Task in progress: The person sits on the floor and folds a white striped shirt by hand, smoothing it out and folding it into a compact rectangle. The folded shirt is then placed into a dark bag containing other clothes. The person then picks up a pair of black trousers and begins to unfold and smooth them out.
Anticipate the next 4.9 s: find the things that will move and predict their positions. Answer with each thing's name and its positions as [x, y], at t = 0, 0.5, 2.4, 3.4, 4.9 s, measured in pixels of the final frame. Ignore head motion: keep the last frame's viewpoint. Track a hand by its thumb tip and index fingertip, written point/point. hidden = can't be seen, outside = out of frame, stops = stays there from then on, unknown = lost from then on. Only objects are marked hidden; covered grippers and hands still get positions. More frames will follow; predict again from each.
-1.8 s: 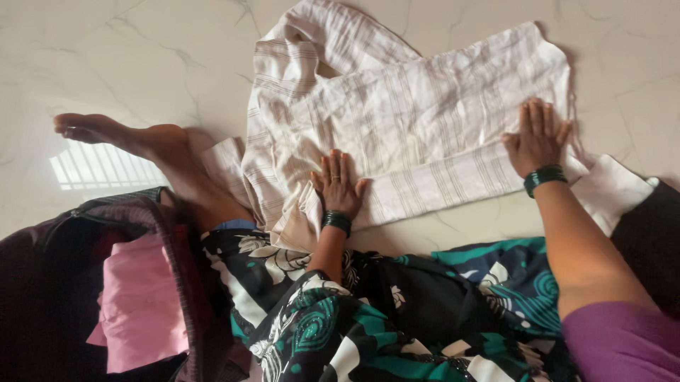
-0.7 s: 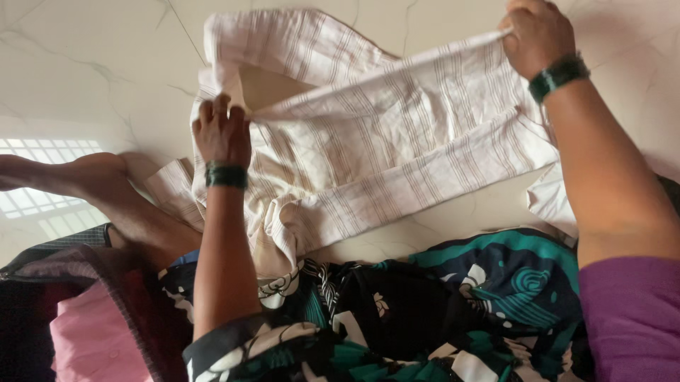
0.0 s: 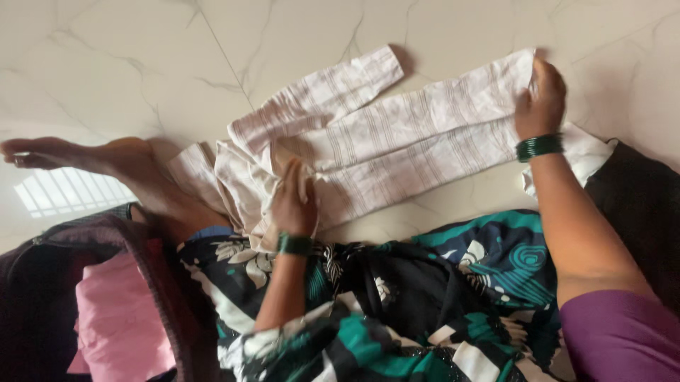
white striped shirt: [372, 156] [376, 153] [370, 140] [375, 152] [362, 161]
left hand: [308, 181]/[293, 161] [347, 170]/[318, 148] [242, 172]/[235, 165] [320, 162]/[304, 136] [24, 311]/[22, 255]
right hand: [520, 94]/[530, 68] [470, 99]/[493, 68] unknown

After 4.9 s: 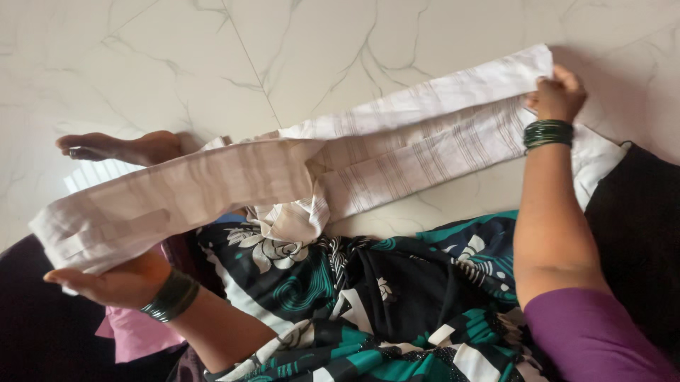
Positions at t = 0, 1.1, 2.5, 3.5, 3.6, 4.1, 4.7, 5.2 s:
white striped shirt: [367, 154] [370, 147] [385, 140] [386, 140] [386, 139] [388, 134] [390, 132] [376, 122]
left hand: [55, 280]/[53, 231] [401, 205]/[392, 176] [266, 160]/[284, 159] [289, 160]/[279, 145] [298, 153]/[285, 136] [296, 156]/[279, 140] [249, 188]/[230, 186] [246, 174]/[228, 172]
right hand: [537, 84]/[546, 71] [503, 173]/[491, 169] [600, 125]/[612, 93] [507, 91]/[539, 61] [492, 97]/[520, 69] [485, 96]/[510, 67] [498, 105]/[516, 79] [466, 127]/[467, 116]

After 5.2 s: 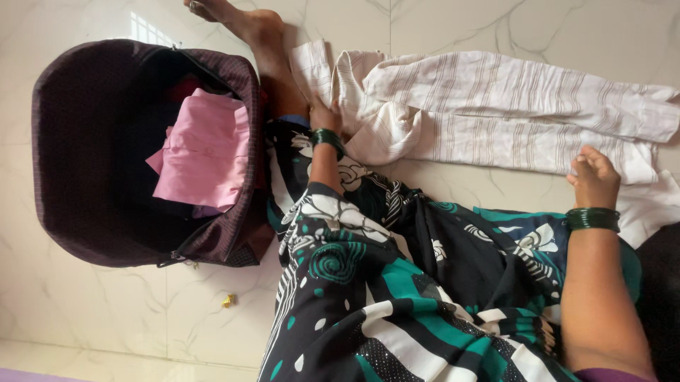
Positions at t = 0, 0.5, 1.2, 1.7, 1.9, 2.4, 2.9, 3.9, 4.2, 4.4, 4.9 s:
white striped shirt: [489, 111] [493, 117] [513, 126] [515, 131] [512, 128] [500, 128] [528, 137] [528, 128] [518, 128] [512, 123] [517, 118]
left hand: [336, 101]/[318, 91] [321, 89]/[327, 101] [419, 173]/[421, 160] [424, 128]/[424, 112] [431, 124]/[430, 111] [427, 121]/[424, 115] [421, 122]/[419, 120] [411, 147]/[411, 140] [411, 154]/[413, 146] [398, 158]/[397, 149] [396, 96]/[390, 87]
right hand: [579, 157]/[583, 148] [572, 164]/[572, 156] outside outside [640, 213]/[662, 193] [545, 208]/[556, 183] outside [678, 208]/[678, 207] outside outside outside

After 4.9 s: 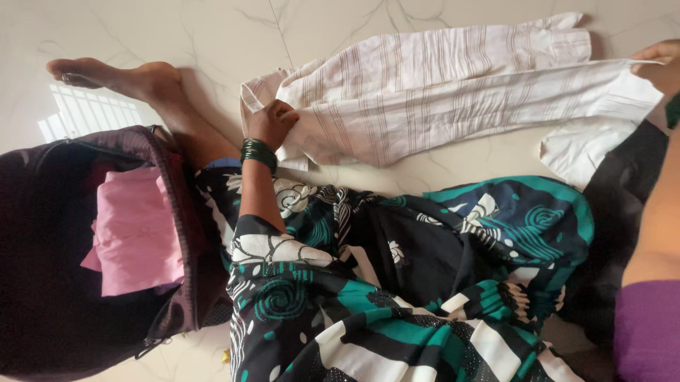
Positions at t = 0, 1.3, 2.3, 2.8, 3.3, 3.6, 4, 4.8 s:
white striped shirt: [420, 93] [397, 76] [420, 78] [392, 87] [392, 86] [401, 84] [406, 82] [430, 88]
left hand: [294, 115]/[286, 108] [340, 90]/[323, 60] [251, 86]/[228, 82] [207, 102]/[205, 101] [265, 118]/[259, 113] [258, 101]/[254, 98] [315, 84]/[294, 51] [304, 88]/[279, 62]
right hand: [639, 65]/[646, 53] [638, 55]/[649, 39] [553, 74]/[571, 45] [565, 75]/[577, 46] [562, 65]/[578, 44] [563, 72]/[578, 43] [558, 76]/[577, 46] [600, 51]/[626, 17]

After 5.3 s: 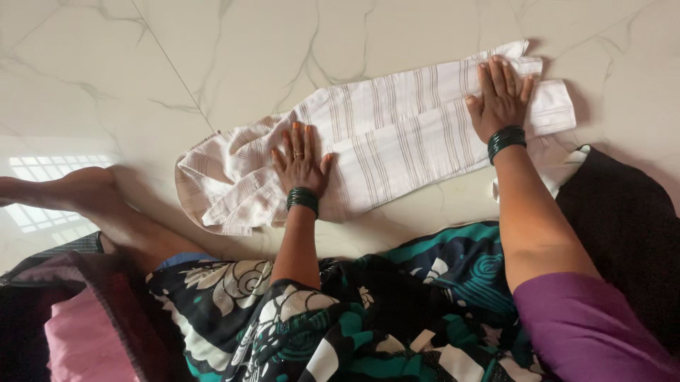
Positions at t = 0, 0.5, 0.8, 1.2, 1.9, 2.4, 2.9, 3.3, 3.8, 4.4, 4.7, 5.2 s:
white striped shirt: [372, 140] [367, 128] [371, 129] [364, 134] [362, 134] [347, 136] [310, 141] [311, 144] stops
left hand: [330, 151]/[307, 123] [360, 149]/[336, 124] [396, 182]/[384, 151] unknown
right hand: [468, 98]/[483, 66] [541, 89]/[574, 97] [513, 94]/[565, 83] [509, 83]/[539, 70] [519, 80]/[522, 78] [471, 84]/[482, 73] [536, 88]/[484, 81] [362, 159]/[361, 137] [377, 131]/[378, 118] [425, 99]/[426, 89] [369, 128]/[376, 95] [410, 112]/[425, 72]

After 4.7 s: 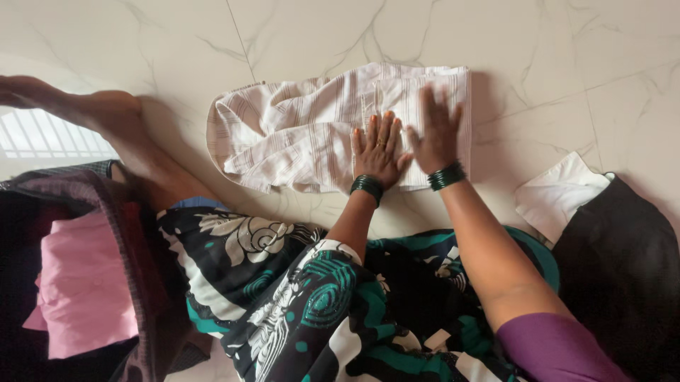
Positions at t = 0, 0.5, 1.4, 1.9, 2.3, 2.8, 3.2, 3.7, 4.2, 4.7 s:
white striped shirt: [342, 129] [345, 129] [360, 120] [360, 117] [362, 119] [359, 123] [361, 123] [361, 131] [363, 148] [361, 146]
left hand: [410, 153]/[396, 118] [409, 155]/[397, 119] [374, 194]/[360, 163] [379, 188]/[360, 159] [360, 177]/[342, 149] [295, 172]/[293, 142] [307, 194]/[308, 160] [303, 191]/[323, 176] [310, 180]/[312, 176] [315, 179]/[289, 163]
right hand: [410, 124]/[427, 91] [455, 117]/[482, 79] [358, 196]/[353, 165] [369, 151]/[384, 120] [367, 178]/[369, 148] [416, 168]/[401, 140] [417, 186]/[394, 169] [416, 170]/[404, 169] [425, 155]/[423, 149] [428, 157]/[441, 137]

